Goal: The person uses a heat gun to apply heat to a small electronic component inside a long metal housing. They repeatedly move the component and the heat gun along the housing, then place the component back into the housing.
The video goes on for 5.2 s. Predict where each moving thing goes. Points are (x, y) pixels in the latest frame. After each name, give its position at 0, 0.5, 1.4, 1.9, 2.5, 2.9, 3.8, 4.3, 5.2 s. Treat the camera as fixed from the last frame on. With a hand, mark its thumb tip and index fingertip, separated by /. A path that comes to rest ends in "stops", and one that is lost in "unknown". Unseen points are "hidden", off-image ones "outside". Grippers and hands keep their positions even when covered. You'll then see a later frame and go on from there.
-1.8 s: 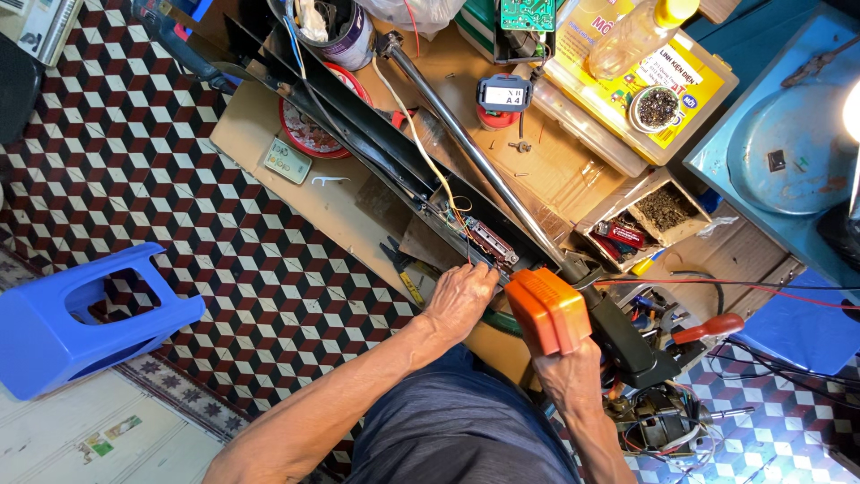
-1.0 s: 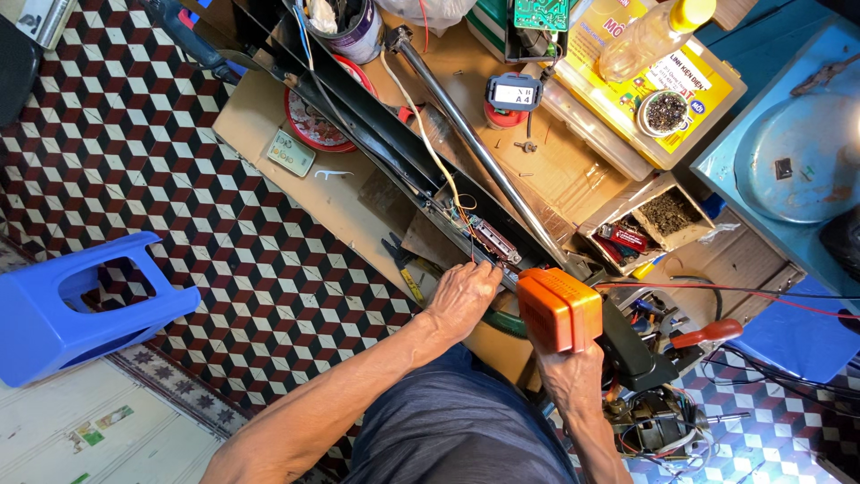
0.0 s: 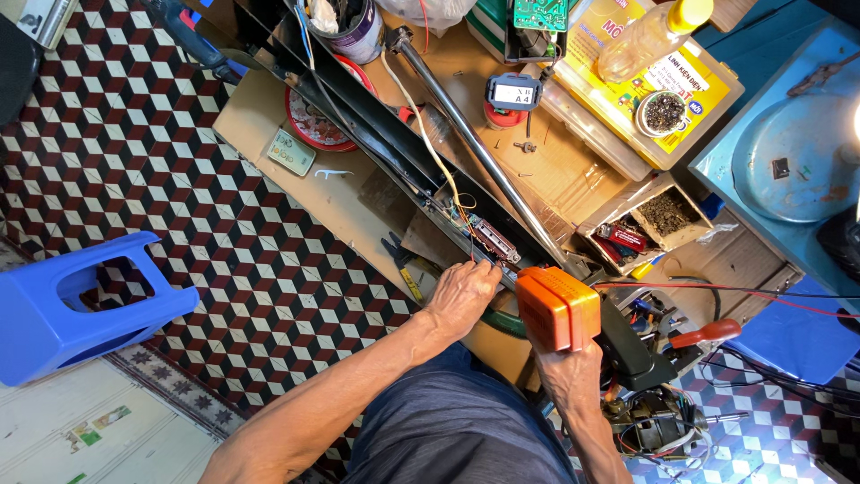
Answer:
orange soldering gun: (558, 311) (560, 312) (557, 310) (556, 309) (554, 308) (555, 309) (590, 347) (598, 357) (700, 441)
right hand: (527, 325)/(536, 288) (533, 335)/(532, 299) (535, 330)/(527, 300) (528, 325)/(538, 289) (523, 321)/(537, 287) (524, 322)/(536, 287) (549, 360)/(565, 348) (552, 366)/(567, 355) (639, 422)/(720, 432)

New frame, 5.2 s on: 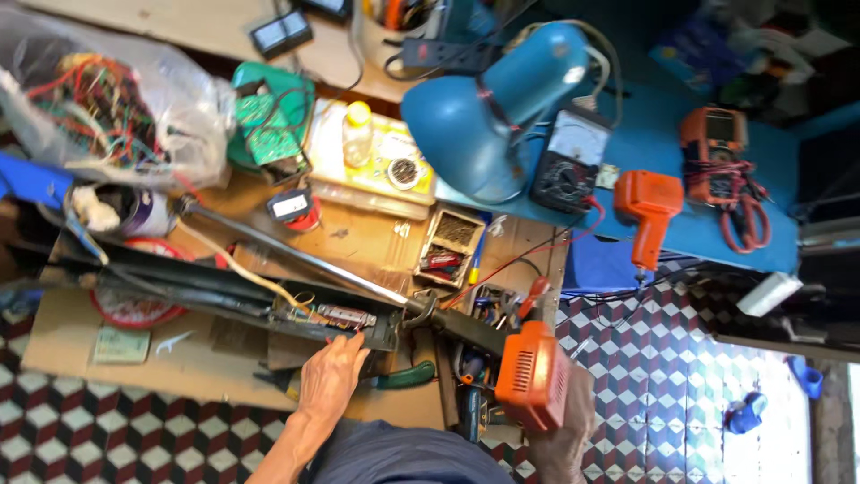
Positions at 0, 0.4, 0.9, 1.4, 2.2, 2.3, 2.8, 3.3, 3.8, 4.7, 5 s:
orange soldering gun: (533, 376) (668, 331) (661, 197) (636, 200) stops
left hand: (363, 354)/(360, 338) (363, 352)/(359, 332) (372, 352)/(370, 331) (369, 344)/(368, 325) (345, 352)/(343, 333) (340, 357)/(340, 332) (315, 368)/(325, 339) (305, 361)/(317, 335) (303, 358)/(317, 334) (288, 333)/(301, 311) (285, 331)/(298, 309)
right hand: (511, 391)/(554, 360) (638, 343)/(675, 345) (642, 220)/(679, 218) (660, 224)/(712, 220) (412, 398)/(441, 376) (394, 405)/(423, 388) (345, 416)/(372, 402) (360, 432)/(380, 421) (330, 409)/(346, 397) (343, 332)/(352, 342) (347, 330)/(360, 344)

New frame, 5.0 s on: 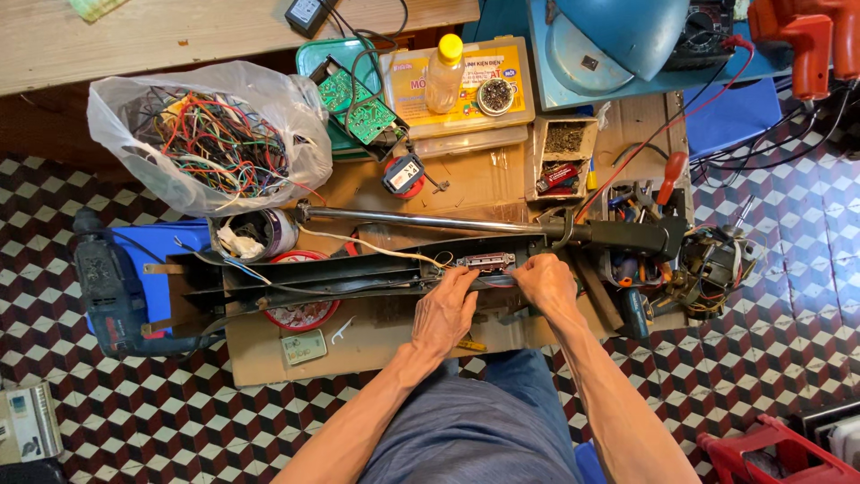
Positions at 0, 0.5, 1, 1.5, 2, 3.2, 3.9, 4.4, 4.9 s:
left hand: (474, 295)/(474, 272) (467, 296)/(469, 275) (467, 294)/(466, 273) (482, 290)/(471, 253) (471, 292)/(473, 250) (475, 290)/(470, 245) (474, 290)/(468, 246) (457, 299)/(447, 260) (426, 305)/(419, 279)
right hand: (510, 270)/(524, 277) (511, 269)/(519, 272) (512, 267)/(516, 264) (512, 266)/(514, 262) (513, 265)/(515, 263) (513, 263)/(515, 261) (513, 261)/(515, 261) (515, 288)/(517, 276) (507, 278)/(507, 277)

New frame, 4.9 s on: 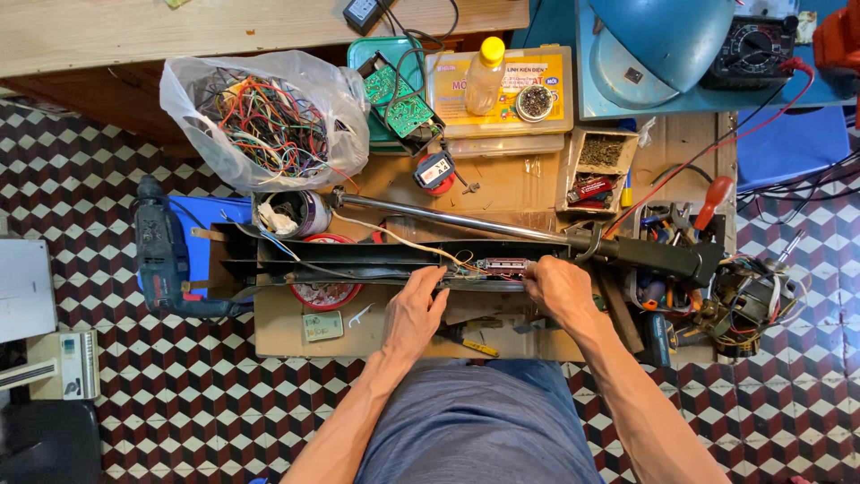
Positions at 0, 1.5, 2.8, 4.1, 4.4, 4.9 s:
left hand: (447, 293)/(443, 267) (383, 263)/(383, 251) (428, 329)/(426, 330) (259, 305)/(266, 302) (229, 279)/(250, 279) (279, 281)/(277, 276)
right hand: (530, 281)/(531, 280) (554, 292)/(552, 283) (562, 285)/(545, 285) (567, 274)/(544, 260) (565, 270)/(542, 254) (566, 264)/(545, 253)

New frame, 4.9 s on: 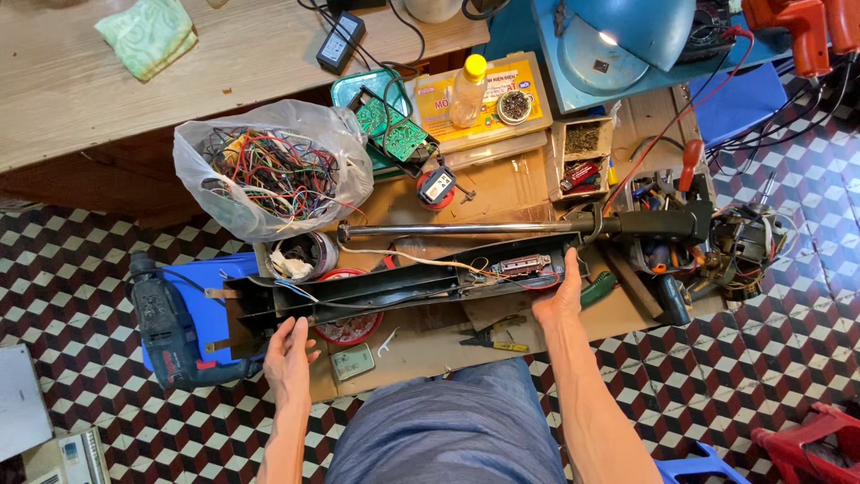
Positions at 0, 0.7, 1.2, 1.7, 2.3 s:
long black housing with switch and wires: (406, 285) (406, 285) (405, 291) (412, 296) (417, 298)
right hand: (574, 248)/(550, 244) (574, 256)/(553, 250) (573, 271)/(550, 264) (574, 273)/(555, 269) (585, 272)/(570, 268)

